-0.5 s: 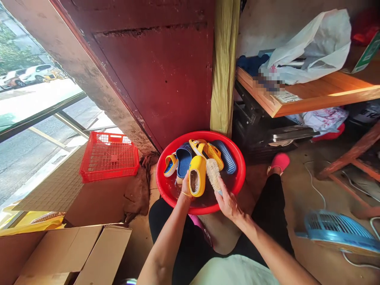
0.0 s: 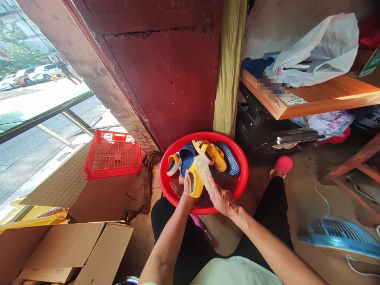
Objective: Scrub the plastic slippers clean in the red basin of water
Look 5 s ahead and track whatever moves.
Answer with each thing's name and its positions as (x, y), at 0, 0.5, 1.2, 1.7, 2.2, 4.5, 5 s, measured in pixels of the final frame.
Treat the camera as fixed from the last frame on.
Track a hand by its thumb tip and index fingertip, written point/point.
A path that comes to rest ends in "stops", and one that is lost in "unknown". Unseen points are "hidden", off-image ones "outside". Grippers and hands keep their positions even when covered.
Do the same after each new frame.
scrub brush with pale bristles: (204, 173) (220, 181) (212, 183) (205, 176) (207, 183) (211, 187) (208, 186)
right hand: (211, 193)/(209, 176) (224, 188)/(222, 176) (220, 203)/(220, 184) (210, 194)/(209, 176) (215, 200)/(213, 181) (228, 199)/(218, 188) (228, 197)/(220, 186)

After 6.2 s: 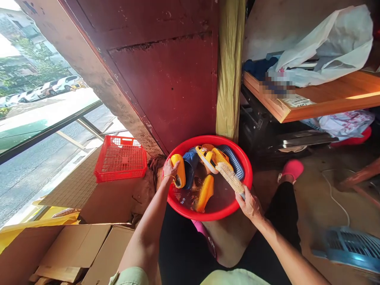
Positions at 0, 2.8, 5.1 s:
scrub brush with pale bristles: (230, 179) (207, 167) (216, 180)
yellow and blue sandal with white strap: (207, 158) (198, 157) (213, 167)
right hand: (238, 194)/(240, 185) (215, 176)/(213, 161) (223, 199)/(215, 182)

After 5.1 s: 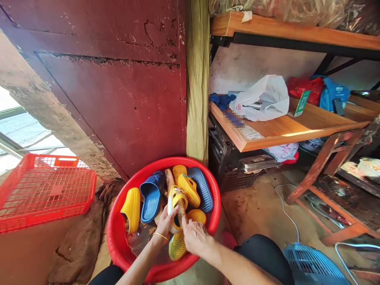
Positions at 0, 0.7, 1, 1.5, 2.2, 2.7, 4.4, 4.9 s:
scrub brush with pale bristles: (182, 215) (183, 208) (175, 207) (185, 197) (185, 195) (189, 198) (196, 185) (194, 182)
yellow and blue sandal with white strap: (176, 203) (169, 208) (167, 202) (171, 208) (179, 204) (177, 211) (142, 196) (140, 200)
left hand: (178, 207)/(176, 203) (169, 202)/(169, 204) (169, 200)/(174, 208) (173, 203)/(173, 201) (174, 219)/(173, 211) (174, 213)/(170, 207) (139, 202)/(127, 194) (175, 202)/(176, 197)
right hand: (189, 241)/(181, 218) (198, 225)/(191, 212) (186, 223)/(184, 206) (188, 214)/(190, 199) (193, 206)/(195, 196) (196, 211)/(197, 202) (196, 205)/(201, 187) (188, 208)/(193, 190)

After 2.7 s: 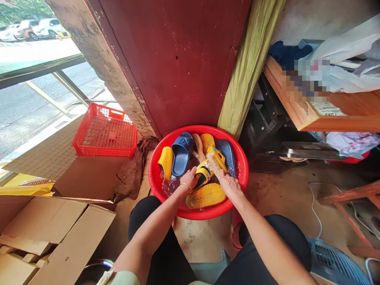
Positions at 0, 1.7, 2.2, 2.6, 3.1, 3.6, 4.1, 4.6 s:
scrub brush with pale bristles: (215, 166) (224, 157) (224, 152) (214, 156) (211, 159) (203, 172) (213, 157) (225, 151)
yellow and blue sandal with white strap: (202, 173) (175, 153) stops
yellow and teal sandal: (220, 159) (220, 159) (215, 162) (204, 170) (206, 173) (205, 172) (204, 171) (207, 164)
left hand: (199, 174)/(196, 169) (172, 157)/(163, 148) (203, 165)/(204, 162) (209, 171)/(208, 165) (207, 172)/(208, 168) unknown
right hand: (220, 179)/(222, 172) (221, 174)/(228, 160) (215, 174)/(222, 160) (217, 177)/(216, 164) (219, 178)/(215, 167) (214, 187)/(209, 175) (218, 177)/(216, 165) (225, 170)/(224, 158)

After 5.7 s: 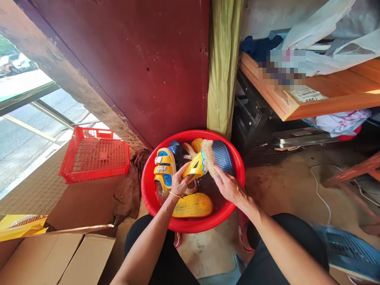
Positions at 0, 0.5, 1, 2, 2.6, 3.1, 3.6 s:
scrub brush with pale bristles: (210, 158) (186, 196) (190, 198) hidden (242, 139) (219, 153) (198, 167)
yellow slipper with green dinosaur: (193, 206) (193, 206) (193, 206) (193, 206) (214, 169) (203, 178) (202, 171)
yellow and teal sandal: (197, 166) (165, 157) (182, 174) hidden (200, 197) (199, 203) (199, 203)
left hand: (193, 175)/(191, 166) (161, 163)/(157, 158) (174, 182)/(178, 174) unknown
right hand: (219, 177)/(215, 164) (207, 207)/(198, 198) (208, 204)/(204, 198) unknown

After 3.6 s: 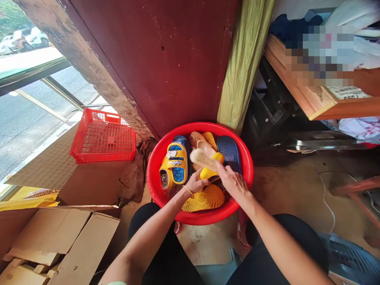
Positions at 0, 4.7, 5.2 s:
scrub brush with pale bristles: (205, 162) (204, 165) (222, 158)
yellow slipper with green dinosaur: (212, 166) (201, 170) (204, 194)
left hand: (211, 185)/(212, 174) (204, 178)/(204, 182) (194, 198)/(197, 193)
right hand: (221, 174)/(217, 161) (212, 181)/(209, 168) (218, 172)/(224, 158)

